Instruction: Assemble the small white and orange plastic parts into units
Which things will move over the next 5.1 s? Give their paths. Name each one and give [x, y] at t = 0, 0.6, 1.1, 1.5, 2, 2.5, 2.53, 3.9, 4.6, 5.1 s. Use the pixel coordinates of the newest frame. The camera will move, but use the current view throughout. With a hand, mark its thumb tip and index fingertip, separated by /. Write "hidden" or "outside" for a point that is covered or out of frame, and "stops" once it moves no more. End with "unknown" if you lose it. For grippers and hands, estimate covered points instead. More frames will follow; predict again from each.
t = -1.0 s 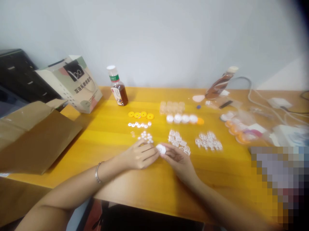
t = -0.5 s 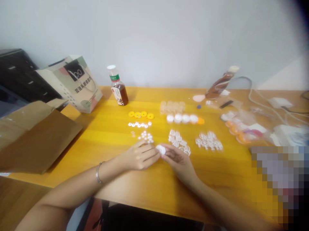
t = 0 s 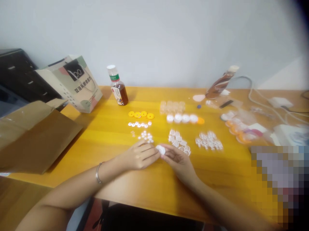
white round plastic base: [161, 150] [161, 150] [160, 151] [160, 151] [166, 147] [165, 151] [165, 151] [167, 147] [167, 150] [165, 150]
orange round plastic cover: [201, 121] [201, 121] [201, 121] [201, 121] [201, 121] hidden hidden [159, 142] [163, 148] [161, 149]
left hand: [154, 157]/[160, 156] [159, 152]/[159, 150] [160, 154]/[156, 152] [161, 154]/[157, 152] [160, 129]/[161, 128] [202, 122]/[201, 121] [202, 123]/[202, 122] [157, 142]/[161, 137] [166, 152]/[164, 148] [166, 153]/[160, 151]
right hand: [162, 156]/[161, 146] [162, 156]/[161, 146] [162, 157]/[160, 146] [162, 157]/[160, 145] [167, 151]/[168, 141] [164, 156]/[164, 147] [164, 157]/[164, 147] [166, 152]/[167, 141] [164, 155]/[163, 145] [163, 157]/[162, 146]

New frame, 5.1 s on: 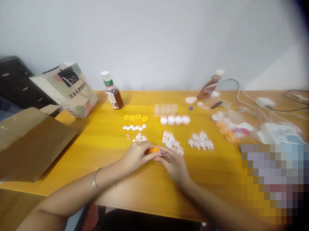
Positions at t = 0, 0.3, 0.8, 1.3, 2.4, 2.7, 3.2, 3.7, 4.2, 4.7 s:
orange round plastic cover: [154, 151] [155, 153] [156, 151] [156, 152] [150, 162] stops
white lattice plastic insert: hidden hidden hidden hidden [156, 150] [156, 150] [160, 148] [158, 142] [151, 139] [154, 143]
white lattice plastic insert: hidden hidden hidden hidden hidden hidden [192, 135] [181, 136] [156, 141] [156, 144]
left hand: [159, 154]/[153, 153] [158, 158]/[155, 155] [154, 152]/[157, 151] [154, 157]/[159, 148] [149, 168]/[157, 157] [152, 160]/[156, 151] [159, 150]/[162, 147] [158, 145]/[160, 142] [151, 141]/[151, 138] [153, 142]/[158, 140]
right hand: [156, 158]/[155, 148] [156, 159]/[154, 149] [156, 157]/[155, 149] [160, 154]/[157, 148] [191, 134]/[194, 137] [193, 137]/[197, 140] [188, 139]/[192, 141] [180, 134]/[182, 134] [159, 142]/[159, 140] [158, 147]/[158, 142]

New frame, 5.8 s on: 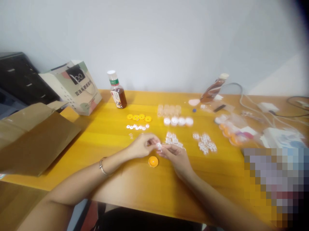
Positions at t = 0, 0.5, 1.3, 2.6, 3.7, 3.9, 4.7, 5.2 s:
white lattice plastic insert: [158, 146] [160, 149] hidden [156, 142] [159, 147] [159, 148] [153, 159] [154, 161]
white lattice plastic insert: [159, 147] [161, 150] [166, 141] [163, 144] [161, 147] [160, 146] [153, 157] [154, 161]
left hand: [159, 146]/[160, 145] [156, 146]/[163, 146] [159, 145]/[160, 145] [155, 143]/[159, 140] [160, 147]/[160, 144] [159, 147]/[161, 143] [152, 160]/[154, 161] [153, 162]/[156, 166]
right hand: [162, 147]/[160, 146] [165, 150]/[165, 146] [167, 145]/[168, 140] [164, 146]/[162, 143] [161, 149]/[159, 146] [160, 149]/[157, 146] [154, 166]/[156, 160] [155, 166]/[156, 163]

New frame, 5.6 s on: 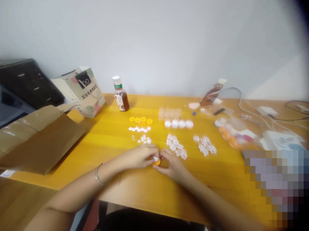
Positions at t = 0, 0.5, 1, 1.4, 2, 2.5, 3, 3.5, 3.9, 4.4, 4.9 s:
orange round plastic cover: [156, 161] [160, 153] [166, 147] [164, 149] [163, 151] [161, 155] [161, 155] [161, 153] stops
white lattice plastic insert: [156, 158] [160, 150] [165, 144] [163, 145] hidden hidden hidden hidden hidden hidden hidden
white lattice plastic insert: [155, 157] [160, 149] [164, 143] [163, 145] hidden hidden hidden hidden hidden hidden hidden
clear plastic dome cap: [161, 117] [161, 114] [162, 119] [162, 141] [162, 147] [161, 151] [159, 150] [160, 148] [161, 149] [160, 149] [161, 146]
left hand: [155, 160]/[158, 162] [161, 115]/[159, 111] [160, 118]/[160, 116] [161, 142]/[161, 135] [162, 148]/[164, 143] [161, 149]/[165, 147] [159, 152]/[165, 144] [158, 147]/[162, 139] [160, 149]/[164, 138] [162, 154]/[164, 143] [163, 147]/[163, 143]
right hand: [156, 165]/[158, 162] [158, 157]/[160, 150] [163, 151]/[163, 143] [162, 153]/[160, 147] [160, 155]/[159, 152] [160, 158]/[156, 154] [159, 158]/[155, 153] [160, 156]/[156, 151] [160, 156]/[156, 150] [160, 157]/[156, 152] [164, 152]/[160, 156]

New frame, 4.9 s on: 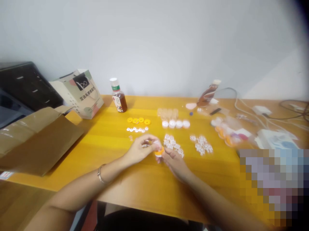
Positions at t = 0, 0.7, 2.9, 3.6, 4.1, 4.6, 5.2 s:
small white plastic disc: [128, 130] [128, 130] [128, 130] [128, 130] [128, 128] [152, 157] [152, 158]
left hand: [159, 146]/[159, 143] [162, 153]/[162, 153] [161, 195]/[171, 182] [142, 144]/[145, 140] [131, 128]/[131, 129] [154, 159]/[153, 157] [131, 122]/[130, 117]

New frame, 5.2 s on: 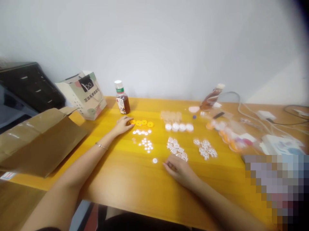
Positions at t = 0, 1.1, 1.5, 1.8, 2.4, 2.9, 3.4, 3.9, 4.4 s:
yellow-orange plastic disc: [133, 122] [155, 161] stops
tiny translucent plastic piece: [134, 139] [134, 139] [134, 139] [134, 139] [135, 139] [153, 153] [155, 156] [155, 157] hidden
left hand: [133, 124]/[133, 119] [155, 161]/[156, 160] [149, 154]/[150, 151] [130, 137]/[132, 139] [133, 139]/[133, 140] [153, 153]/[153, 155] [153, 158]/[156, 157] [153, 160]/[155, 158] [153, 160]/[153, 160]
right hand: [166, 163]/[168, 169] [165, 164]/[168, 169] [166, 163]/[168, 169] [166, 163]/[168, 169] [166, 163]/[169, 168] [156, 157]/[154, 157] [155, 157]/[156, 160] [156, 158]/[156, 160] [156, 165]/[155, 157]

